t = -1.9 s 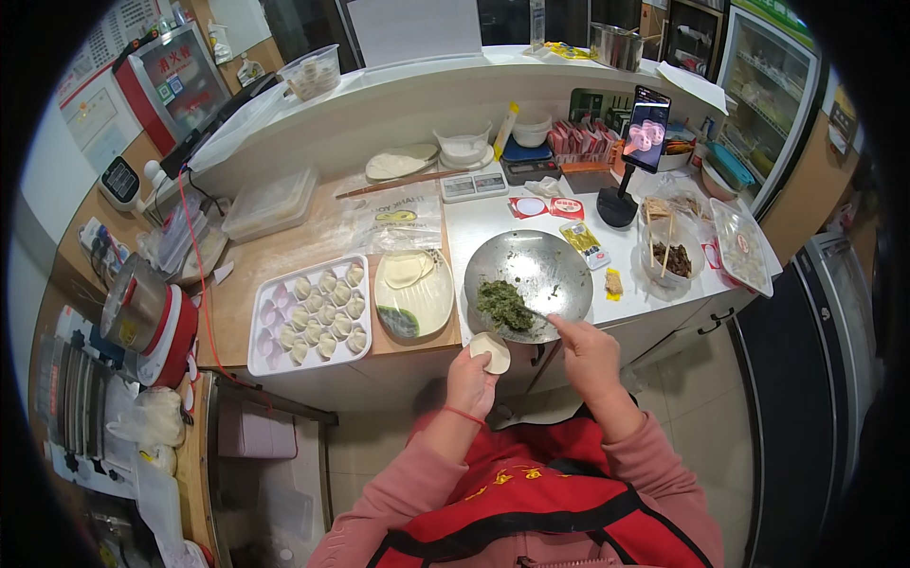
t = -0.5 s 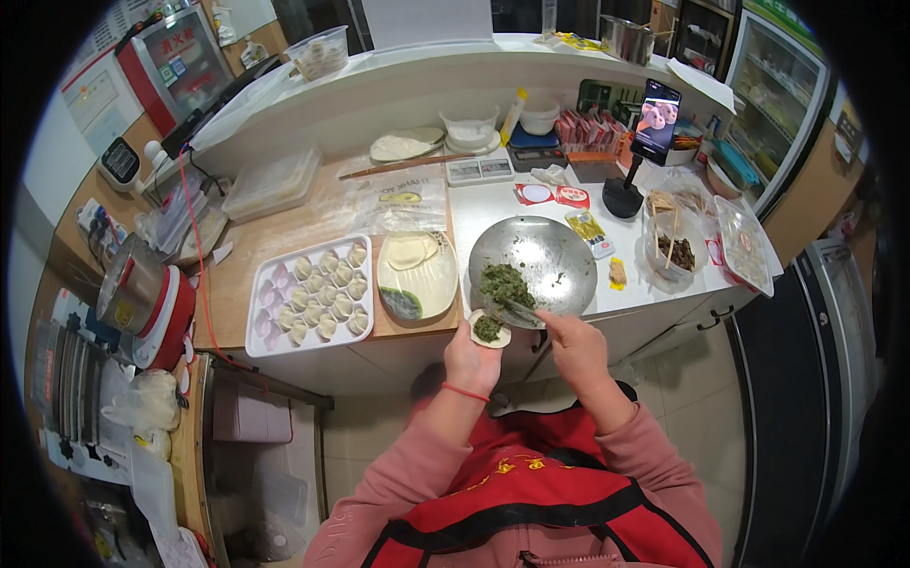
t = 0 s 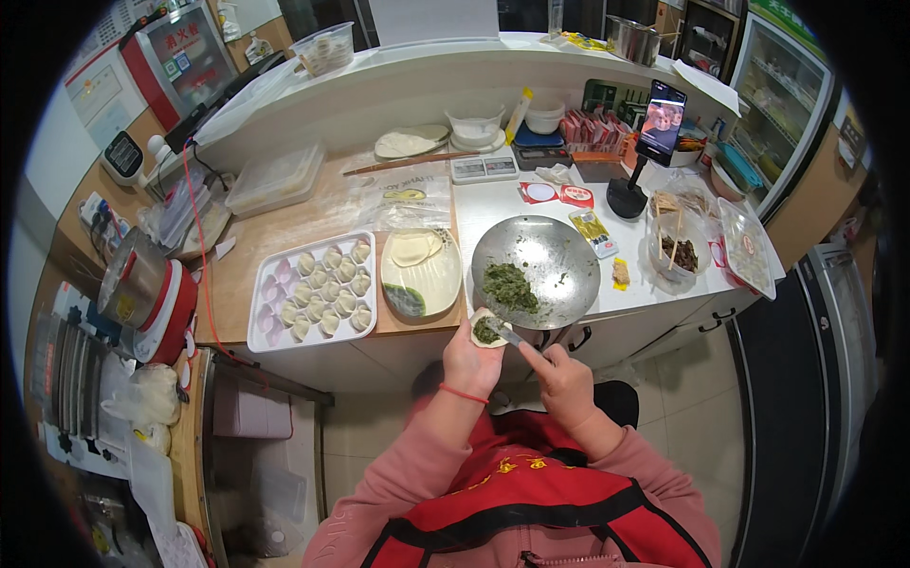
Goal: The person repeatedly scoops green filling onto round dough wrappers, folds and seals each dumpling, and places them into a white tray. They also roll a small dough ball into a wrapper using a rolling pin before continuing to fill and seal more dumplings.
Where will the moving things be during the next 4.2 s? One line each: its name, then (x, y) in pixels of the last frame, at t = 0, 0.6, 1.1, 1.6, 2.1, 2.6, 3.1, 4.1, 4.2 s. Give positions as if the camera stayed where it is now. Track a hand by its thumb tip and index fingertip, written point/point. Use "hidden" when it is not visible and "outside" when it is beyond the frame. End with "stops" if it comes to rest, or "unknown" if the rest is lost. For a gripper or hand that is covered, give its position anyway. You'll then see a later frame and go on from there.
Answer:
flat metal filling spatula: (512, 337) (515, 354) (546, 346) (559, 317) (596, 299) (598, 289) (592, 294) (547, 291) (547, 293)
round dumpling wrapper: (488, 329) (484, 337) (485, 336) (521, 347) (534, 361) (534, 369) (542, 366) stops
left hand: (462, 318)/(483, 306) (459, 321)/(481, 310) (462, 319)/(482, 308) (505, 328)/(529, 318) (556, 371)/(546, 315) (563, 374)/(578, 319) (544, 358)/(557, 338) (533, 335)/(552, 353) (533, 335)/(552, 353)
right hand: (543, 367)/(523, 346) (544, 382)/(528, 361) (562, 375)/(541, 353) (532, 359)/(534, 349) (548, 354)/(553, 344) (553, 359)/(553, 357) (550, 362)/(550, 351) (554, 330)/(523, 330) (553, 330)/(523, 331)

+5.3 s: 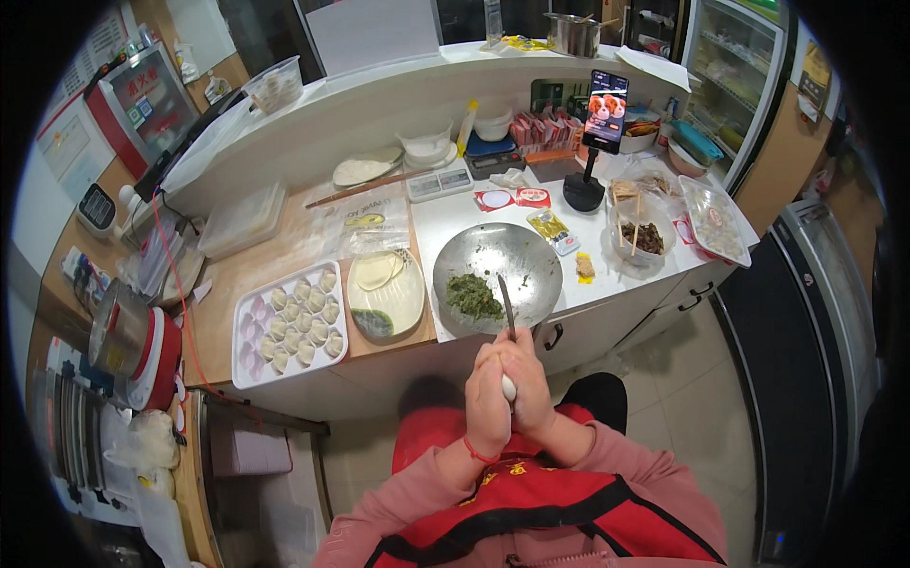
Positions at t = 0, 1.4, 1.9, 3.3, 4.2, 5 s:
flat metal filling spatula: (508, 305) (537, 328) (541, 301) (610, 174) (566, 287) (512, 292)
round dumpling wrapper: (508, 386) (512, 347) (516, 365) (261, 329) (267, 316) (267, 316)
round dumpling wrapper: (374, 271) (374, 271) (374, 271) (374, 271) (376, 271) (407, 288)
left hand: (494, 364)/(516, 361) (520, 366)/(523, 342) (528, 380)/(514, 335) (272, 340)/(265, 320) (373, 285)/(362, 281) (383, 285)/(383, 280)
right hand: (507, 362)/(482, 360) (520, 358)/(520, 346) (525, 353)/(522, 351) (605, 201)/(597, 183) (560, 321)/(552, 305) (508, 329)/(498, 323)

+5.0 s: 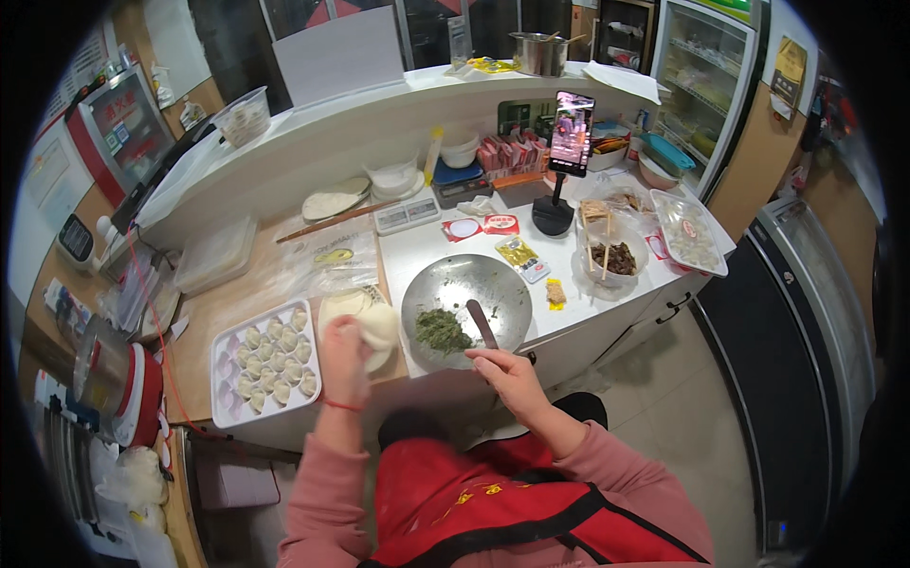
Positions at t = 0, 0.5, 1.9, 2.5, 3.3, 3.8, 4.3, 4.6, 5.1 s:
flat metal filling spatula: (482, 325) (441, 357) (452, 378) (449, 365) (475, 352) (455, 379) (454, 379) (473, 376) (476, 392)
round dumpling wrapper: (375, 327) (449, 399) (431, 371) (429, 368) (438, 373) (439, 378) (435, 384) (433, 386) (449, 395)
left hand: (353, 323)/(354, 317) (434, 381)/(453, 372) (411, 359)/(427, 340) (409, 357)/(428, 339) (420, 361)/(435, 343) (421, 366)/(438, 350) (417, 369)/(431, 358) (416, 370)/(434, 361) (434, 370)/(457, 366)
right hand: (479, 362)/(470, 356) (472, 388)/(452, 371) (488, 402)/(463, 384) (486, 380)/(467, 371) (508, 364)/(492, 351) (496, 403)/(473, 387) (495, 401)/(477, 387) (507, 390)/(492, 379) (513, 385)/(499, 379)

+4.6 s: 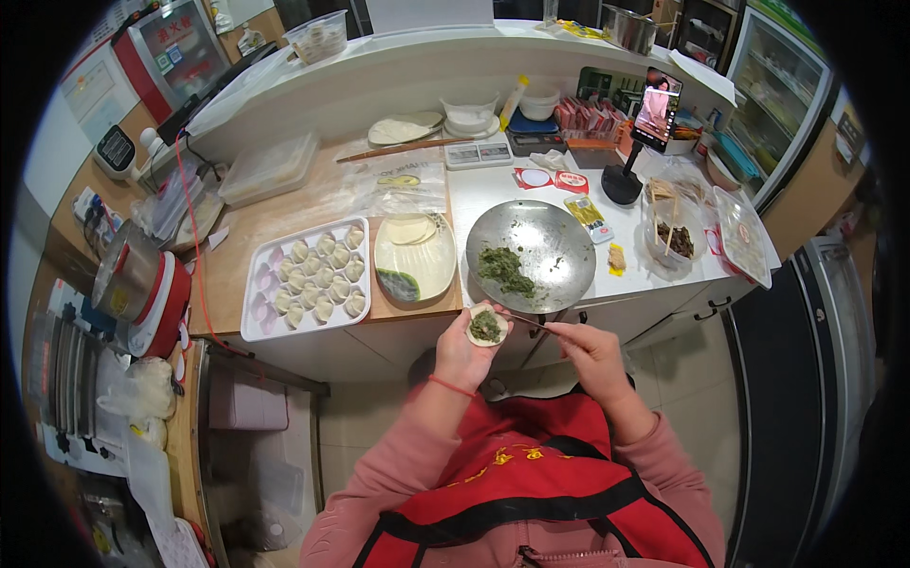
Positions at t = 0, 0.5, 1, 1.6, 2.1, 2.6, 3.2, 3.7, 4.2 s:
flat metal filling spatula: (529, 322) (528, 339) (526, 316) (562, 298) (577, 280) (582, 270) (572, 273) (528, 287) (537, 275)
round dumpling wrapper: (486, 325) (500, 337) (492, 329) (528, 337) (535, 345) (531, 354) (540, 342) (544, 343) (537, 346)
left hand: (467, 309)/(487, 302) (486, 311)/(509, 311) (477, 306)/(499, 303) (542, 346)/(545, 320) (549, 354)/(545, 307) (553, 366)/(556, 301) (528, 335)/(542, 335) (514, 323)/(546, 335) (527, 320)/(545, 338)
right hand: (559, 343)/(548, 329) (566, 339)/(553, 331) (564, 350)/(544, 332) (540, 344)/(542, 335) (543, 342)/(544, 329) (549, 345)/(548, 341) (534, 358)/(537, 319) (537, 349)/(519, 303) (541, 319)/(513, 322)

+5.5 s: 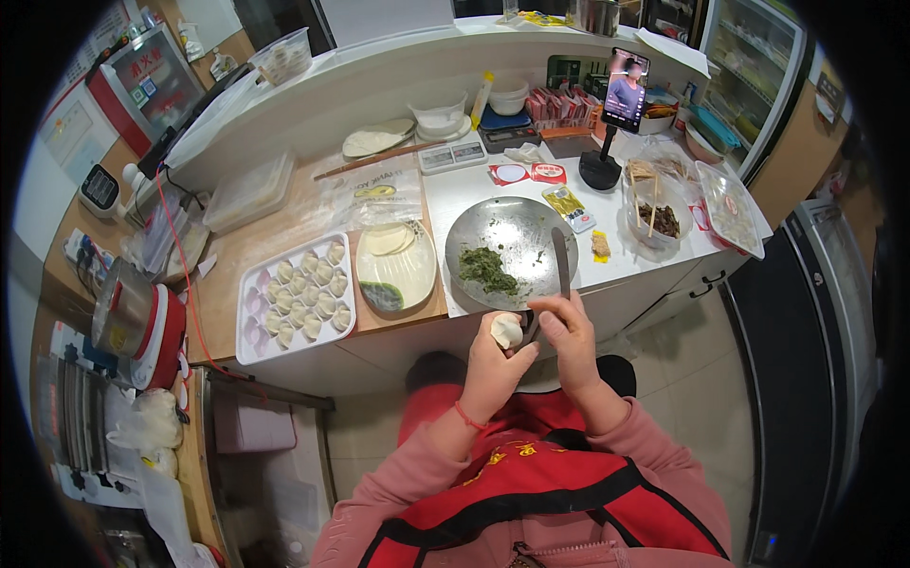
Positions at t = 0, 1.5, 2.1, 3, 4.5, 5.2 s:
flat metal filling spatula: (562, 263) (551, 274) (561, 259) (555, 272) (553, 287) (550, 290)
round dumpling wrapper: (506, 331) (528, 343) (342, 324) (262, 341) stops
left hand: (533, 346)/(517, 321) (538, 362)/(529, 309) (367, 335)/(357, 307) (267, 345)/(264, 335) (392, 249)/(391, 253) (378, 237)/(375, 236)
right hand: (541, 318)/(531, 310) (537, 332)/(534, 331) (552, 308)/(546, 299) (552, 315)/(546, 310) (552, 326)/(547, 318) (549, 327)/(544, 319)

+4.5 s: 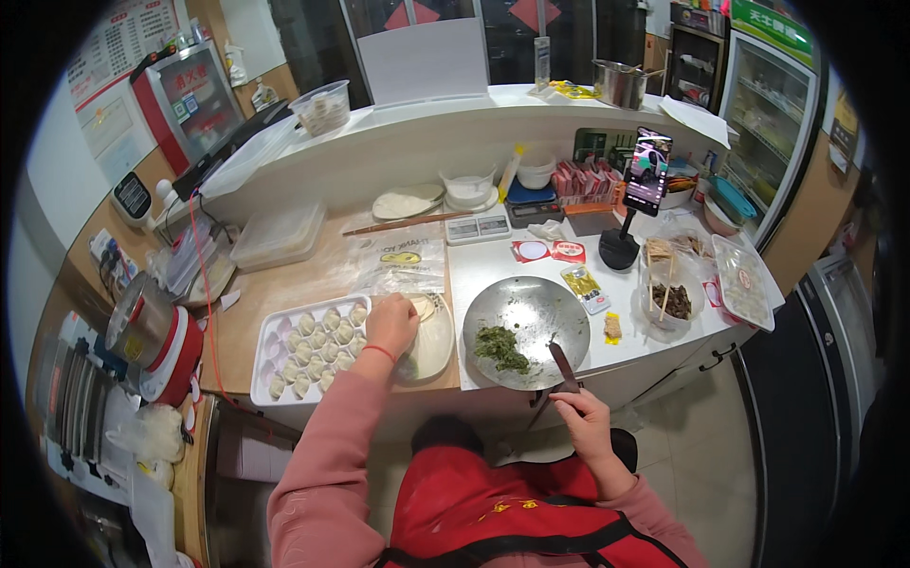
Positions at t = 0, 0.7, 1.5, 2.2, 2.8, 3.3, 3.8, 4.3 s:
flat metal filling spatula: (563, 366) (560, 369) (560, 370) (554, 372) (547, 359) (521, 359) (506, 386) (522, 377)
round dumpling wrapper: (418, 308) (414, 307) (420, 309) (434, 328) (469, 393) (491, 390) stops
left hand: (412, 315)/(411, 318) (400, 301)/(397, 299) (410, 296)/(407, 296) (412, 320)/(426, 310) (451, 376)/(469, 367) (475, 375)/(490, 363) stops
right hand: (559, 403)/(555, 396) (555, 404)/(551, 396) (555, 406)/(552, 399) (568, 412)/(554, 399) (577, 380)/(565, 363) (555, 373)/(537, 362) (544, 414)/(525, 396) (559, 394)/(544, 375)

